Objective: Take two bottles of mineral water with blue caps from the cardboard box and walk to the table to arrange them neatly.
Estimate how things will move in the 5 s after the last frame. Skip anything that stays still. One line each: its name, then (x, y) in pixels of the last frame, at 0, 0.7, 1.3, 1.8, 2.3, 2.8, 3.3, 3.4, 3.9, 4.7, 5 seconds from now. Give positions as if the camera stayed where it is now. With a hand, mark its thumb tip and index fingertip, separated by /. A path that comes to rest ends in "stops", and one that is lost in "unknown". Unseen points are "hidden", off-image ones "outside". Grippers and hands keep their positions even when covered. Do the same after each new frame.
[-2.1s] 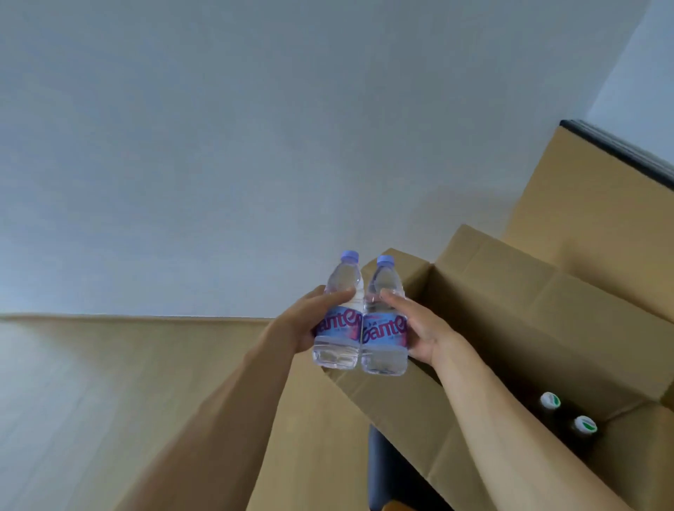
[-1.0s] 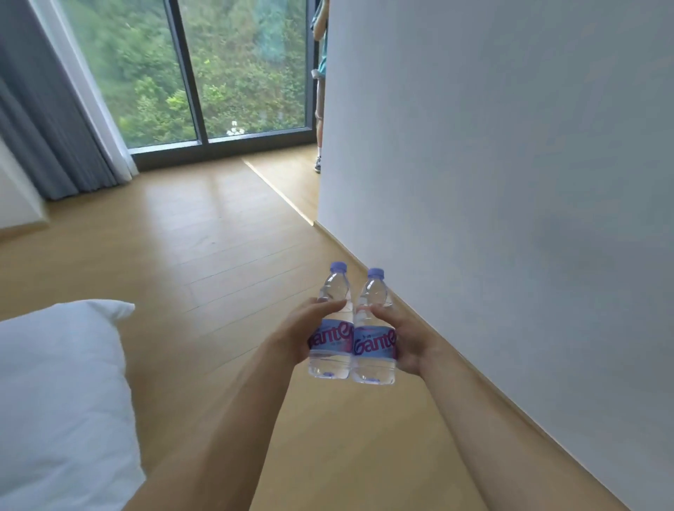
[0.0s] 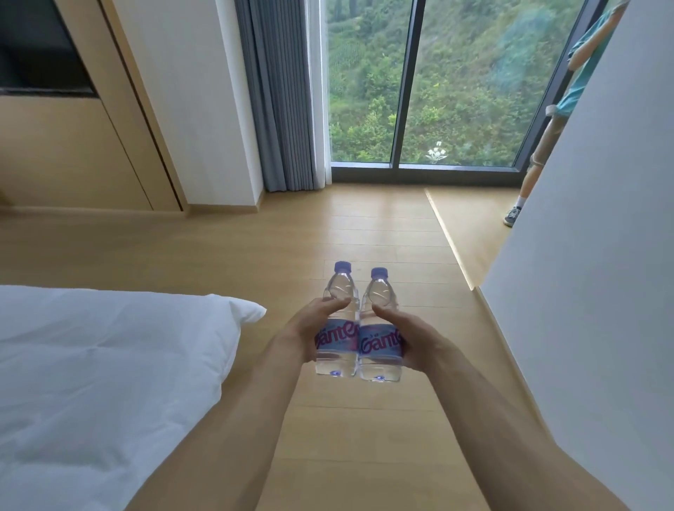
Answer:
blue-capped Ganten water bottle: (338, 322) (289, 228) (256, 189) (244, 166) (220, 158) (162, 145) (112, 146) (100, 144) (60, 137) outside outside
blue-capped Ganten water bottle: (380, 328) (318, 229) (279, 189) (263, 163) (238, 157) (179, 143) (128, 143) (116, 142) (75, 133) outside outside
left hand: (355, 302)/(353, 305) (300, 213)/(300, 228) (265, 177)/(263, 186) (250, 153)/(248, 166) (224, 147)/(224, 157) (164, 133)/(165, 144) (114, 134)/(114, 146) (101, 133)/(101, 143) (58, 129)/(59, 136) outside outside
right hand: (366, 309)/(362, 317) (307, 215)/(309, 229) (270, 178)/(271, 190) (256, 156)/(256, 166) (229, 150)/(230, 163) (170, 136)/(173, 147) (119, 137)/(122, 148) (107, 136)/(110, 146) (65, 128)/(65, 134) outside outside

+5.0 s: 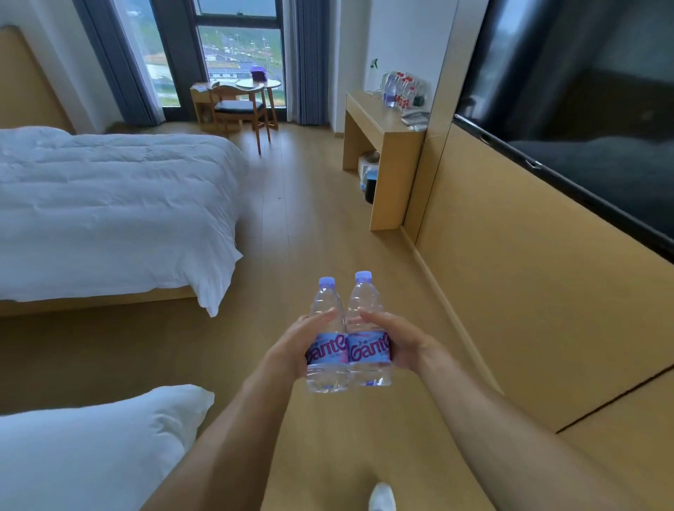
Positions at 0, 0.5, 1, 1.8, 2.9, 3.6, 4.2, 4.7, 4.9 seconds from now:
blue-capped Ganten water bottle: (327, 337) (295, 247) (294, 197) (287, 147) (292, 114) (303, 95) (321, 89) (345, 85) (356, 85)
blue-capped Ganten water bottle: (368, 332) (325, 241) (318, 197) (303, 145) (305, 112) (314, 96) (330, 94) (353, 87) (363, 86)
left hand: (342, 313)/(334, 321) (305, 229)/(301, 240) (303, 178)/(292, 194) (293, 136)/(288, 146) (298, 107)/(292, 113) (308, 88)/(305, 93) (325, 84)/(323, 88) (349, 81)/(347, 84) (360, 81)/(360, 83)
right hand: (354, 316)/(346, 322) (314, 229)/(308, 243) (309, 185)/(305, 199) (296, 137)/(296, 145) (299, 108)/(303, 111) (310, 88)/(315, 97) (327, 86)/(331, 94) (351, 82)/(354, 86) (361, 81)/(365, 86)

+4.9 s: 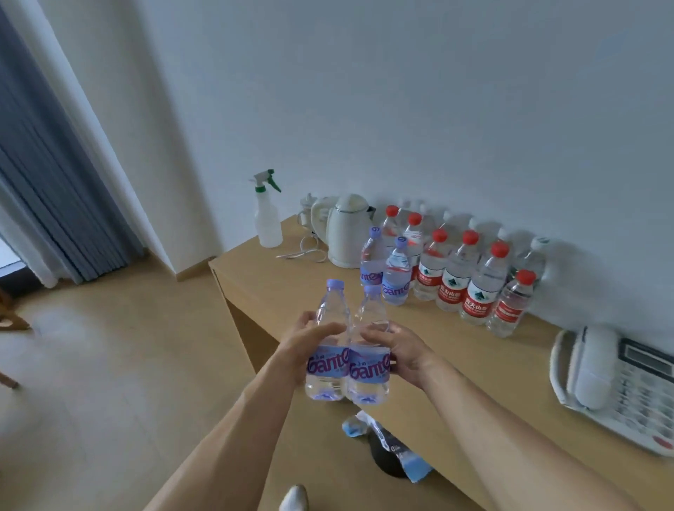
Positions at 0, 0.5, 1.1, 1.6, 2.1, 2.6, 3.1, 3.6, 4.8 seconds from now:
blue-capped Ganten water bottle: (330, 345) (375, 281) (401, 280) (404, 285) (404, 281) (411, 269) stops
blue-capped Ganten water bottle: (370, 349) (400, 284) (423, 289) (425, 286) (423, 284) (425, 285) (431, 281) (435, 271) (438, 274)
left hand: (346, 330)/(330, 322) (395, 287)/(391, 276) (408, 302)/(414, 275) (409, 309)/(415, 280) (413, 290)/(423, 268) (427, 272)/(430, 254) stops
right hand: (355, 336)/(364, 331) (404, 282)/(414, 284) (422, 314)/(445, 301) (421, 313)/(446, 295) (433, 307)/(449, 288) (432, 308)/(451, 292) (438, 303)/(457, 287) (445, 293)/(465, 285) (446, 295)/(466, 285)

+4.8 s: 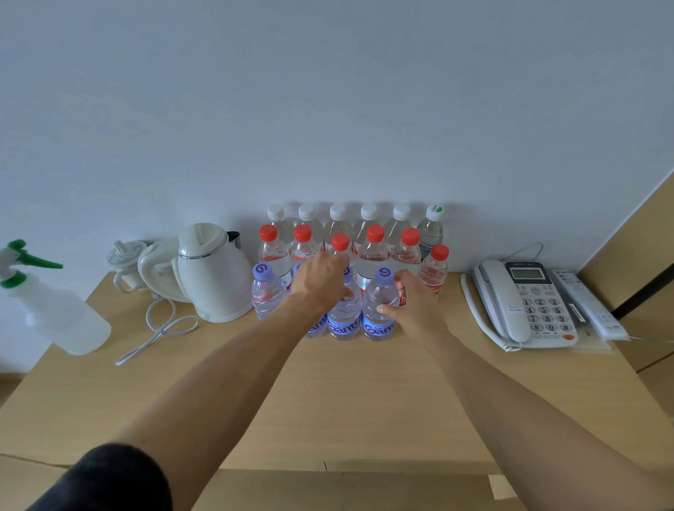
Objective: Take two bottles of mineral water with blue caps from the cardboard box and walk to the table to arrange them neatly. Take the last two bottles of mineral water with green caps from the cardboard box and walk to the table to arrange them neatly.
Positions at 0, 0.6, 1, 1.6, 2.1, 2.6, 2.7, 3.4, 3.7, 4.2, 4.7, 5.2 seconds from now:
left hand: (351, 291)/(338, 267) (348, 291)/(338, 273) (349, 286)/(339, 268) (311, 268)/(330, 255) (361, 236)/(350, 231) (539, 279)/(524, 252) (616, 309)/(592, 280) outside unknown
right hand: (379, 309)/(392, 286) (378, 307)/(392, 284) (374, 306)/(392, 282) (389, 311)/(394, 276) (431, 285)/(441, 269) (590, 328)/(615, 308) outside unknown

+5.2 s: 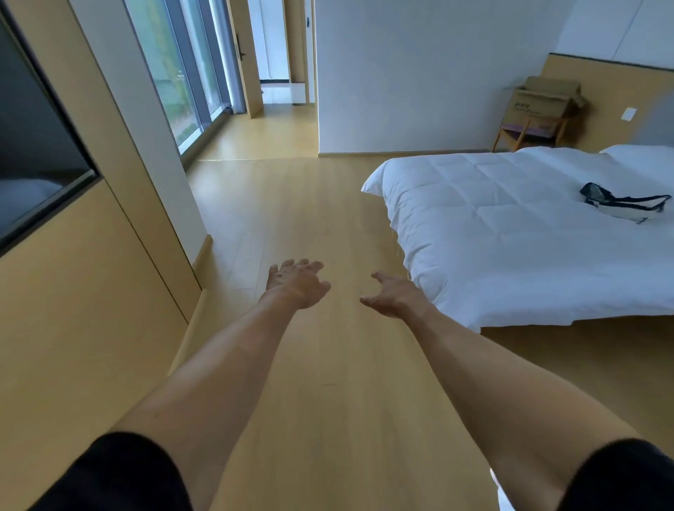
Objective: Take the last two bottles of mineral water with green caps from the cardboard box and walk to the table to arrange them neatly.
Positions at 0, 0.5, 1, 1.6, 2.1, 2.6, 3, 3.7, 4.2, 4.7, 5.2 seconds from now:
left hand: (327, 280)/(320, 263) (324, 214)/(324, 201) (318, 167)/(315, 162) (323, 137)/(321, 134) (335, 127)/(333, 125) (337, 112)/(338, 110) (340, 107)/(340, 106) (360, 93)/(360, 92) (381, 89)/(384, 89) (407, 89)/(411, 89) (442, 88)/(445, 89)
right hand: (360, 295)/(374, 272) (358, 222)/(366, 206) (338, 173)/(349, 166) (338, 143)/(345, 141) (347, 131)/(353, 130) (347, 115)/(352, 114) (350, 109)/(355, 109) (368, 97)/(372, 98) (388, 94)/(394, 95) (409, 93)/(416, 94) (444, 93)/(451, 94)

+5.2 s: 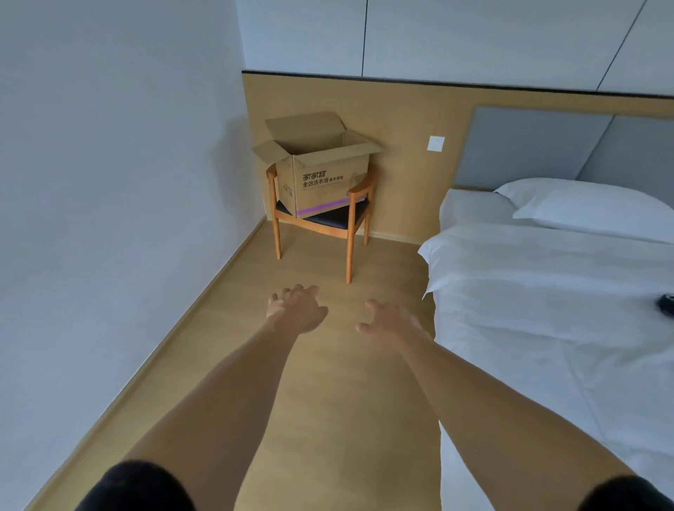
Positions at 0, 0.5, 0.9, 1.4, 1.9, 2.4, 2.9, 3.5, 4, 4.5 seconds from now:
water bottle with green-and-white cap: hidden hidden (335, 157) (335, 157) (335, 157) (335, 157) (335, 157) (334, 161) (325, 164) (315, 173)
water bottle with green-and-white cap: hidden hidden (344, 155) (344, 155) (344, 155) (344, 155) (344, 155) (341, 159) (335, 163) (324, 171)
left hand: (324, 306)/(314, 291) (351, 238)/(347, 231) (347, 189)/(346, 187) (352, 170)/(351, 170) (344, 136)/(339, 135) (334, 136)/(329, 135) (332, 146)/(329, 144) (335, 156)/(333, 153) (325, 159)/(323, 157) (316, 170)/(313, 166)
right hand: (360, 324)/(369, 304) (381, 250)/(387, 240) (371, 195)/(380, 188) (368, 168)/(376, 165) (363, 138)/(366, 138) (353, 132)/(354, 130) (346, 142)/(347, 140) (344, 157)/(342, 151) (337, 158)/(334, 156) (324, 168)/(321, 165)

